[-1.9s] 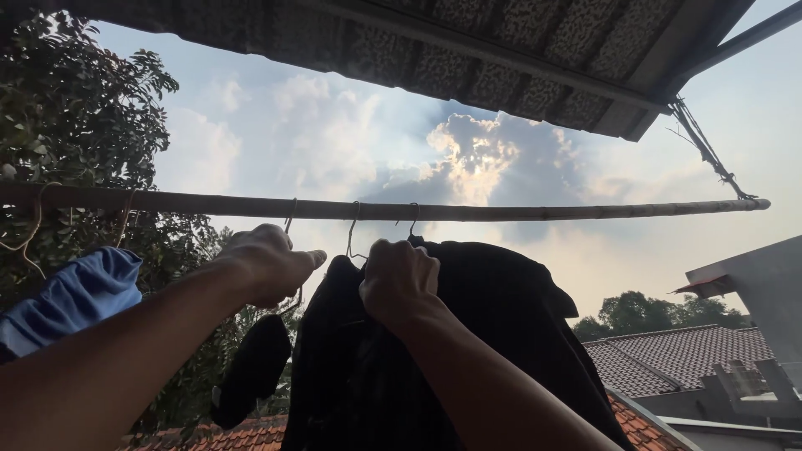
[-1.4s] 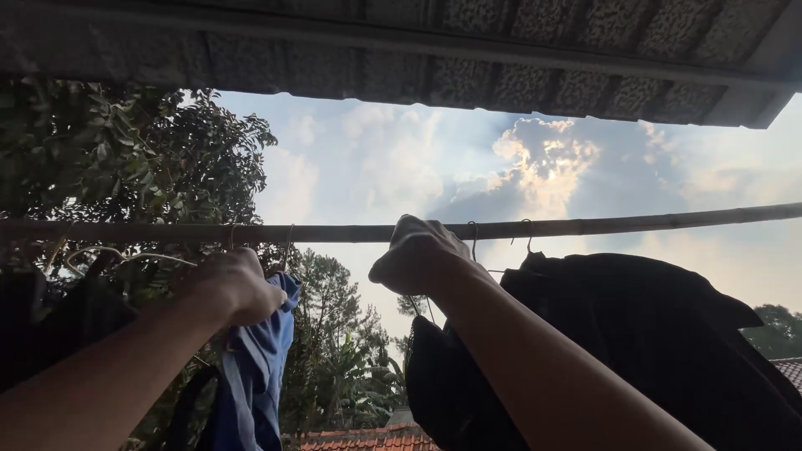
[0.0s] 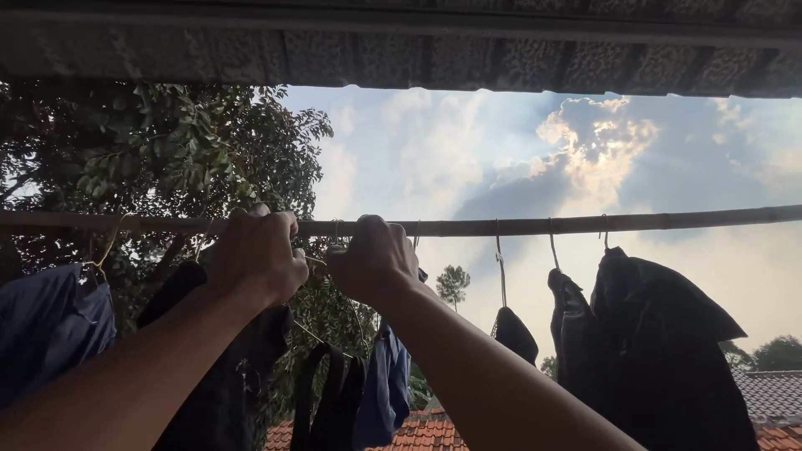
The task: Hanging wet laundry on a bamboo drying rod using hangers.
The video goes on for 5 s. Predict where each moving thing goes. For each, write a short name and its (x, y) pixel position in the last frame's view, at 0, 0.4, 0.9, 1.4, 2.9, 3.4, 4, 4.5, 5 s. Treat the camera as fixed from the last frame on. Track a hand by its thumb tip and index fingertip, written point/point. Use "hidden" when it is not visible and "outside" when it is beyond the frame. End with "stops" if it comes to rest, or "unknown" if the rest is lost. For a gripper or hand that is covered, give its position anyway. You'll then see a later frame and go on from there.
blue underwear on hanger: (386, 382) (324, 330) stops
black cloth and belt on wire hanger: (257, 370) (321, 372) (348, 384) (418, 357) (369, 361) (379, 375) (372, 365) (361, 359) (357, 310)
charcoal T-shirt on hanger: (169, 326) (169, 326) (169, 326) (169, 326) (169, 326) (169, 326) (169, 326) (169, 326) (92, 354)
navy shirt on hanger: (53, 332) (53, 332) (53, 332) (53, 332) hidden hidden hidden hidden outside
left hand: (297, 259)/(285, 244) (328, 189)/(320, 217) (339, 204)/(358, 247) (326, 308)/(325, 307) (389, 343)/(396, 329) (367, 359)/(381, 329) (341, 262)/(363, 269) (315, 246)/(302, 223) (148, 213)/(135, 252)
right hand: (343, 262)/(358, 265) (359, 281)/(385, 296) (375, 221)/(392, 267) (396, 256)/(412, 277) (378, 235)/(384, 214) (391, 234)/(395, 220) (376, 230)/(389, 221) (369, 227)/(385, 225) (178, 191)/(209, 214)

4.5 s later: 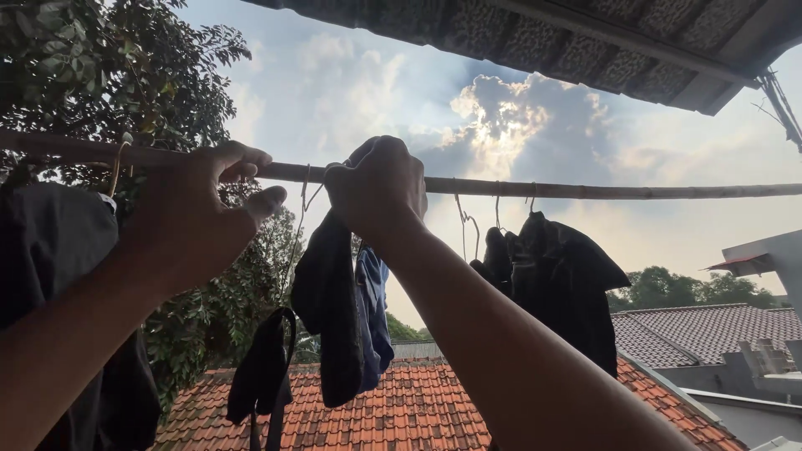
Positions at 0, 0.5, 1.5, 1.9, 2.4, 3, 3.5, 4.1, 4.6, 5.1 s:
black cloth and belt on wire hanger: (320, 313) (317, 264) (317, 264) (317, 264) (299, 312) (275, 377) (276, 356) (266, 336) (253, 350) (235, 359)
charcoal T-shirt on hanger: (69, 313) outside (126, 343) (137, 335) (160, 343) outside stops
left hand: (274, 191)/(254, 163) (35, 125)/(10, 174) outside outside outside (13, 154)/outside (287, 166)/(249, 168) (317, 178)/(277, 165) (330, 223)/(304, 221) (231, 229)/(210, 216)
right hand: (336, 177)/(352, 176) (92, 100)/(133, 137) (148, 206)/(163, 215) (194, 208)/(207, 213) (197, 209)/(213, 215) (200, 152)/(231, 159) (301, 193)/(333, 194) (376, 156)/(385, 132) (358, 122)/(370, 117) (326, 167)/(331, 185)

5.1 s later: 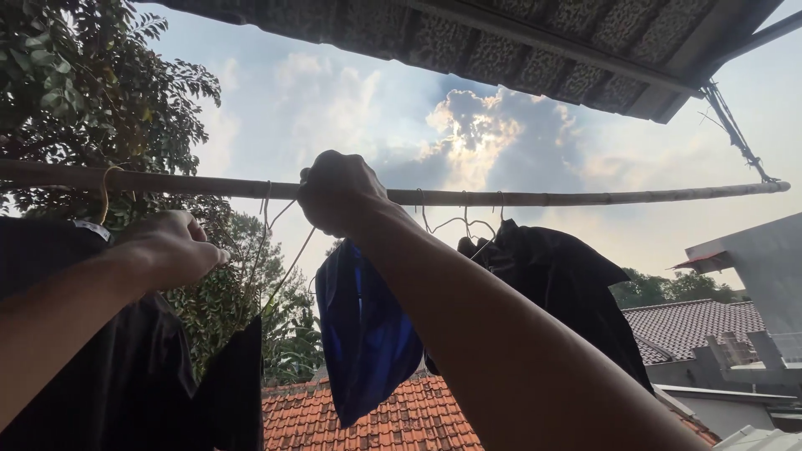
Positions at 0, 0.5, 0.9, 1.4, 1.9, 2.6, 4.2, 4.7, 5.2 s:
black cloth and belt on wire hanger: (232, 395) (223, 379) (259, 335) (286, 386) (244, 391) (239, 356) (178, 364) (218, 377) (247, 355)
left hand: (217, 259)/(194, 247) (245, 166)/(250, 215) (243, 210)/(248, 222) (246, 202)/(250, 214) (248, 203)/(253, 217) (248, 203)/(261, 225) outside (224, 217)/(231, 238) (232, 195)/(239, 220)
right hand: (313, 192)/(319, 209) (272, 263)/(274, 229) (227, 228)/(233, 254) (290, 327)/(292, 317) (263, 294)/(255, 287) (261, 232)/(247, 254) (300, 358)/(307, 358) (271, 323)/(284, 312) (301, 332)/(313, 321)

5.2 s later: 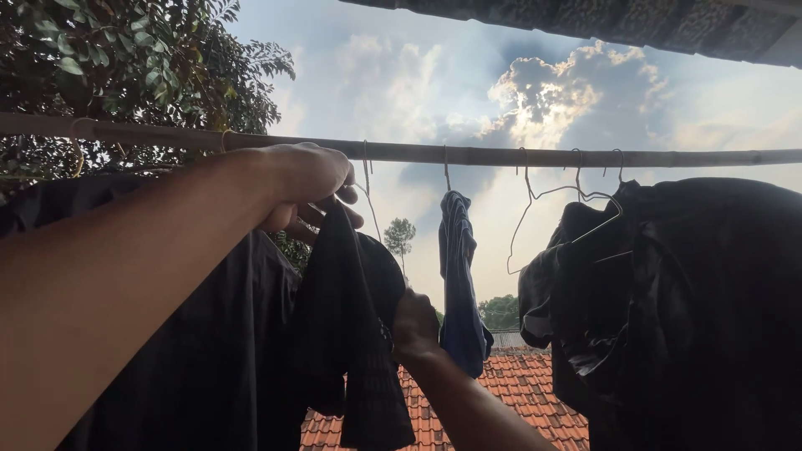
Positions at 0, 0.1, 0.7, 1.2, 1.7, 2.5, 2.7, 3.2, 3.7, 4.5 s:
black short-sleeved shirt on hanger: (714, 313) (714, 313) (714, 313) (714, 313) (714, 313) (714, 313) (714, 313) outside (734, 234) (700, 262)
small black socks on wire hanger: (539, 301) (539, 301) (539, 301) (539, 301) (539, 301) (541, 312) (534, 315) (546, 289) (507, 300) (475, 298)
blue underwear on hanger: (461, 286) (461, 286) (461, 286) (461, 286) (461, 286) (482, 296) (476, 304) (489, 299) (472, 220) (472, 220)
black cloth and belt on wire hanger: (351, 326) (355, 323) (393, 305) (344, 295) (371, 302) (348, 320) stops
left hand: (348, 174)/(352, 199) (354, 169)/(358, 199) (407, 161)/(381, 187) (433, 174)/(386, 178) (412, 175)/(363, 155) (431, 205)/(416, 199) (460, 204)/(433, 196) (531, 191)/(502, 207) (534, 182)/(498, 185) (470, 201)/(454, 218)
right hand: (392, 308)/(402, 298) (381, 314)/(408, 286) (444, 268)/(446, 240) (485, 181)/(510, 135) (465, 194)/(477, 192) (490, 220)/(499, 219) (496, 205)/(506, 201) (593, 178)/(607, 163) (564, 214)/(572, 218) (585, 198)/(591, 199)

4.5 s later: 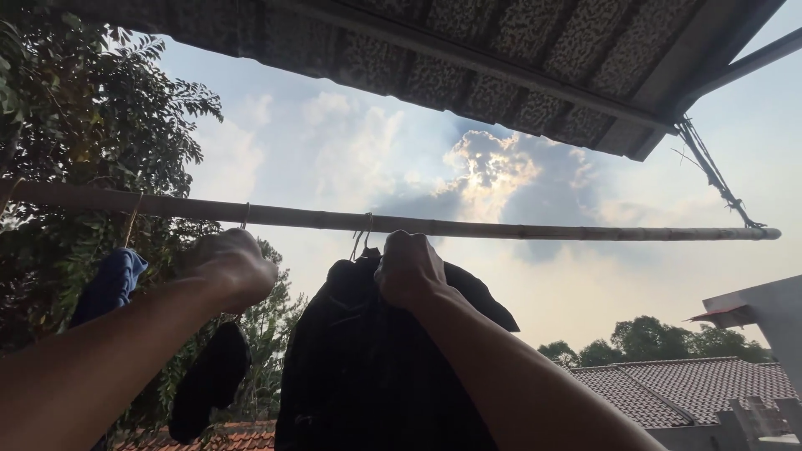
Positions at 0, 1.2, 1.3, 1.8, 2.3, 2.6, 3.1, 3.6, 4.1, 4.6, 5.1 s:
black short-sleeved shirt on hanger: (432, 345) (456, 353) (461, 358) (484, 356) (486, 355) (491, 340) (503, 348) stops
black shorts on hanger: (326, 357) (329, 352) (335, 368) (360, 375) (349, 373) (356, 378) (349, 386) (356, 384) (326, 389) (339, 381) (321, 379)
small black socks on wire hanger: (211, 380) (228, 335) (228, 335) (228, 335) (228, 335) (220, 363) (212, 391) (220, 378) (241, 371) stops
blue underwear on hanger: (107, 294) (107, 294) (107, 294) (107, 294) (107, 294) (107, 294) (107, 294) (107, 294) (87, 397) (100, 388) (83, 375)
left hand: (262, 265)/(242, 282) (438, 325)/(396, 258) (433, 327)/(396, 260) (406, 322)/(378, 294) (399, 320)/(370, 277) (354, 271)/(337, 225) (257, 286)/(232, 291) (291, 280)/(245, 281) (218, 269)/(177, 228) (168, 320)/(148, 325) (140, 304)/(120, 301)
right hand: (381, 267)/(389, 269) (448, 259)/(447, 254) (455, 256)/(454, 250) (485, 266)/(489, 272) (463, 259)/(480, 252) (380, 245)/(415, 250) (384, 296)/(389, 304) (377, 277)/(383, 289) (276, 243)/(310, 256) (283, 277)/(294, 294) (293, 261)/(297, 275)

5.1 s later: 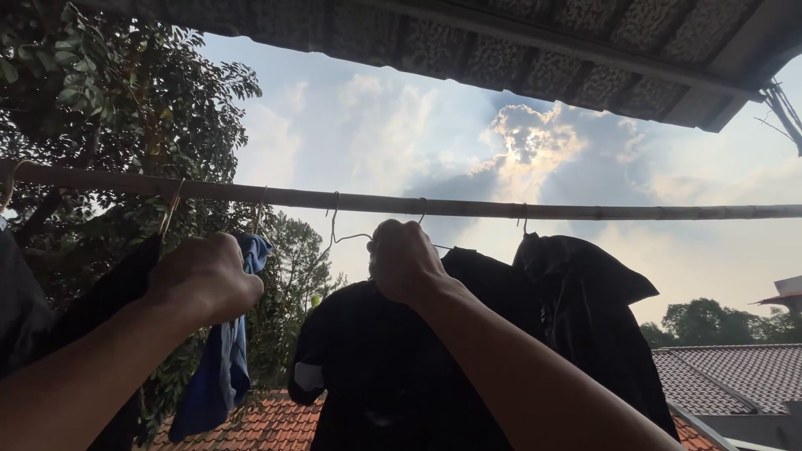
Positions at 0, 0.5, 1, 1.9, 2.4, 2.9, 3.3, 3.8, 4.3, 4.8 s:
black shorts on hanger: (426, 363) (376, 300) (421, 357) (405, 373) stops
small black socks on wire hanger: (320, 351) (322, 352) (325, 353) (321, 342) (323, 330) (305, 347) (306, 333) (309, 311) (278, 318) (273, 330)
left hand: (242, 286)/(223, 283) (300, 276)/(285, 246) (347, 316)/(330, 279) (349, 316)/(356, 296) (313, 296)/(317, 289) (314, 312)/(321, 290) (321, 288)/(315, 290) (301, 278)/(287, 292) (276, 268)/(293, 272) (252, 285)/(272, 277)
right hand: (374, 248)/(379, 261) (380, 231)/(389, 242) (357, 238)/(370, 248) (341, 258)/(354, 271) (370, 281)/(381, 276) (321, 345)/(327, 305) (321, 328)/(327, 298) (332, 272)/(324, 271) (310, 289)/(304, 303) (307, 299)/(306, 317)

